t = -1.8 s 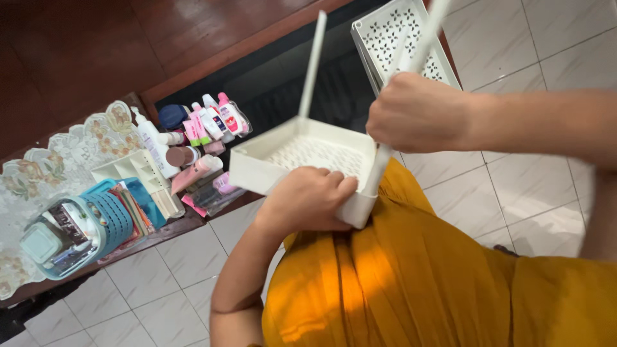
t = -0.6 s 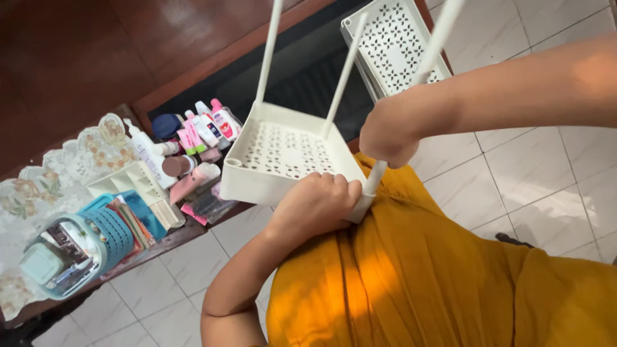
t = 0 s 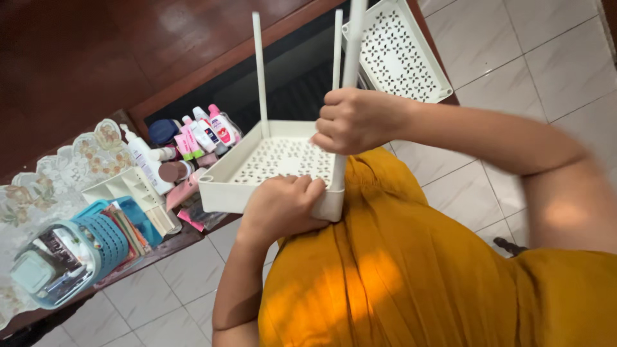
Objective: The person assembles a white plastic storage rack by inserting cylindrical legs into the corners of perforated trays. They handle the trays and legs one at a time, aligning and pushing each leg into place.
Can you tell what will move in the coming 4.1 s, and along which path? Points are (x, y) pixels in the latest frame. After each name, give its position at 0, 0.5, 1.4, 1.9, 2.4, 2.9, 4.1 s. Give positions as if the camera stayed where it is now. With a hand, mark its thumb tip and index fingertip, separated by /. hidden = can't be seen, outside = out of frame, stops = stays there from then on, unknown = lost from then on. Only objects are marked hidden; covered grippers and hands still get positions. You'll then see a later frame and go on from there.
white perforated plastic tray: (275, 166) (268, 157) (287, 163) (305, 151) (345, 115) (348, 100) (323, 110)
white cylindrical rack leg: (349, 82) (355, 99) (379, 67) (416, 45) (400, 42) stops
white cylindrical rack leg: (337, 67) (332, 79) (324, 63) (326, 56) (367, 24) (375, 15) (417, 10)
white cylindrical rack leg: (260, 69) (258, 65) (267, 89) (280, 85) (323, 55) (335, 46) (388, 20)
left hand: (328, 215)/(307, 196) (321, 211)/(311, 186) (312, 203)/(287, 188) (325, 188)/(299, 175) (361, 141)/(342, 107) (358, 129)/(345, 102) (259, 128)/(237, 115)
right hand: (322, 137)/(340, 131) (339, 137)/(365, 118) (353, 110)/(362, 94) (415, 94)/(405, 81) (417, 91)/(400, 93) (406, 86)/(399, 90) (410, 44)/(415, 68)

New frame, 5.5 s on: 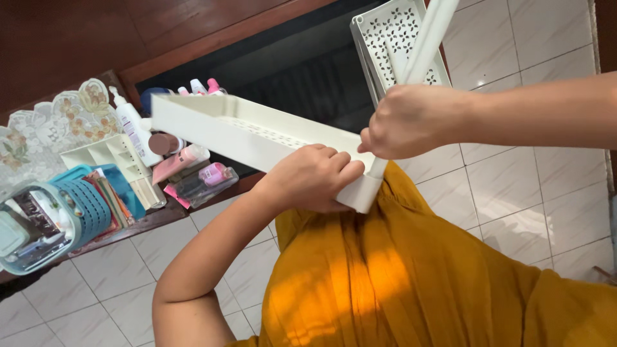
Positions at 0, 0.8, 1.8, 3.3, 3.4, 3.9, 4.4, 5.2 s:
white perforated plastic tray: (265, 143) (259, 144) (340, 176) (260, 164) (260, 166) (355, 189) (276, 167) (319, 176)
white cylindrical rack leg: (415, 77) (426, 89) (418, 95) (415, 102) (414, 97) (397, 107) (438, 107) (376, 89)
white cylindrical rack leg: (413, 60) (411, 83) (475, 102) (381, 98) (379, 98) (489, 106) (427, 85) (432, 93)
left hand: (348, 201)/(346, 173) (349, 210)/(350, 185) (368, 236)/(366, 196) (372, 217)/(361, 194) (373, 211)/(363, 192) (346, 247)/(329, 197) (377, 240)/(366, 202) (346, 222)/(339, 180)
right hand: (373, 145)/(405, 127) (413, 130)/(413, 124) (387, 132)/(407, 127) (408, 147)/(410, 144) (406, 143)/(409, 139) (340, 158)/(393, 134) (424, 163)/(436, 148) (326, 136)/(366, 124)

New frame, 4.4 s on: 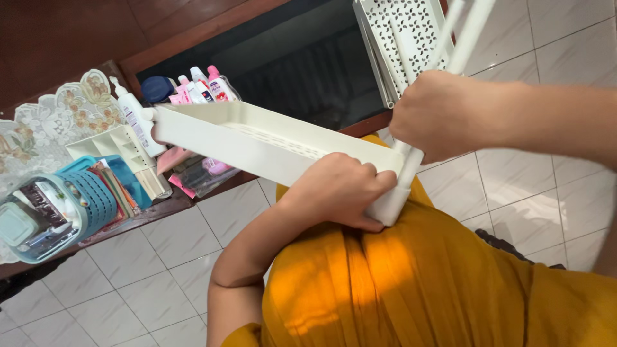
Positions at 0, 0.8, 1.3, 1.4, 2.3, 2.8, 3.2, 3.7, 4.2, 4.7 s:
white perforated plastic tray: (275, 152) (319, 162) (260, 145) (261, 140) (253, 145) (325, 165) (260, 151) (330, 168) (304, 160) (320, 158)
white cylindrical rack leg: (445, 87) (375, 67) (394, 72) (391, 69) (393, 50) (369, 54) (390, 52) (357, 64) (388, 46) (434, 45)
white cylindrical rack leg: (434, 63) (439, 71) hidden hidden hidden (448, 70) (450, 69) (453, 66) (415, 54) (372, 65)
left hand: (379, 227)/(368, 188) (346, 209)/(340, 165) (352, 201)/(343, 168) (343, 200)/(337, 166) (344, 198)/(338, 165) (341, 211)/(335, 171) (360, 192)/(346, 162) (338, 214)/(331, 174) (336, 206)/(324, 168) (325, 187)/(307, 166)
right hand: (429, 147)/(442, 131) (325, 119)/(368, 105) (372, 137)/(386, 132) (353, 147)/(385, 130) (360, 125)/(397, 106) (353, 118)/(369, 108) (391, 140)/(389, 131) (344, 142)/(354, 135) (383, 102)/(377, 89) (441, 76)/(440, 69)

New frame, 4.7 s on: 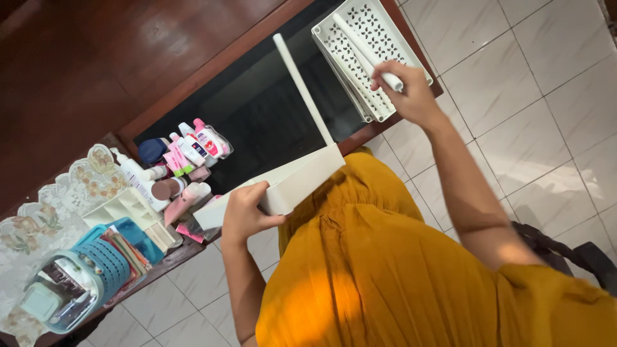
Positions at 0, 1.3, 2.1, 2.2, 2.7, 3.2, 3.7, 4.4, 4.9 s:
white perforated plastic tray: (275, 188) (333, 125) (305, 151) (296, 150) (266, 178) (276, 181) (296, 173) (374, 196) (272, 168)
white cylindrical rack leg: (366, 53) (384, 46) stops
white cylindrical rack leg: (304, 90) (364, 25) (350, 57) (347, 66) (341, 86) (365, 94) (359, 96) (368, 94) (382, 80)
left hand: (285, 215)/(262, 199) (318, 172)/(310, 147) (322, 202)/(309, 169) (337, 200)/(324, 167) (314, 202)/(312, 185) (320, 198)/(320, 193) (334, 214)/(320, 187) (352, 227)/(322, 170) (333, 205)/(311, 181)
right hand: (375, 84)/(372, 78) (385, 71)/(378, 70) (343, 86)/(355, 111) (339, 89)/(349, 117) (364, 147)/(373, 135) (349, 160)/(361, 146) (320, 148)/(362, 125) (311, 115)/(363, 94) (355, 140)/(388, 120)

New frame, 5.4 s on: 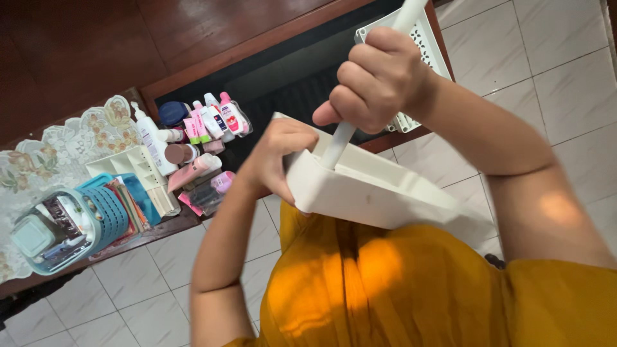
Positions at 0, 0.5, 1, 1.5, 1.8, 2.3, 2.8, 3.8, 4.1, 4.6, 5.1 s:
white perforated plastic tray: (371, 183) (291, 166) (295, 155) (340, 179) (285, 161) (353, 184) (298, 167) (339, 180) (271, 164) (333, 178) (284, 158)
white cylindrical rack leg: (374, 79) (401, 87) (388, 89) (367, 88) (410, 94) (403, 97) (394, 93) (373, 92) (390, 92) (354, 87) (397, 94)
left hand: (312, 208)/(302, 158) (345, 215)/(319, 182) (335, 208)/(313, 171) (345, 218)/(314, 185) (339, 213)/(321, 188) (335, 225)/(322, 184) (345, 218)/(320, 184) (332, 227)/(306, 185) (340, 220)/(310, 188) (317, 215)/(293, 173) (334, 211)/(316, 176)
right hand: (311, 109)/(371, 95) (384, 137)/(399, 127) (326, 153)/(374, 135) (326, 146)/(361, 136) (384, 170)/(394, 155) (338, 163)/(381, 149) (371, 139)/(385, 140) (313, 131)/(357, 131) (374, 149)/(385, 140) (301, 131)/(346, 124) (382, 157)/(383, 145)

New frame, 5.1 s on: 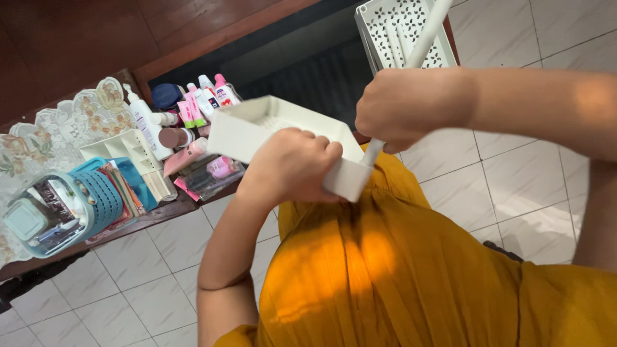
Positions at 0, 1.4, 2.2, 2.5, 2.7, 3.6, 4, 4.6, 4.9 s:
white perforated plastic tray: (287, 143) (310, 142) (310, 143) (313, 141) (310, 138) (312, 133) (311, 134) (318, 138) (322, 137)
white cylindrical rack leg: (409, 75) (402, 96) (402, 98) (397, 85) (398, 82) (404, 74) (407, 79) (410, 83) (416, 64)
left hand: (339, 199)/(321, 162) (342, 193)/(331, 161) (342, 192)/(328, 162) (339, 190)/(326, 160) (340, 186)/(326, 158) (345, 180)/(329, 153) (346, 182)/(331, 155) (348, 189)/(332, 160) (343, 186)/(330, 159)
right hand: (391, 142)/(391, 130) (374, 143)/(382, 143) (369, 153)/(380, 151) (349, 137)/(358, 132) (373, 145)/(375, 140) (384, 143)/(372, 135) (386, 140)/(388, 140) (382, 157)/(374, 145) (392, 133)/(394, 125)

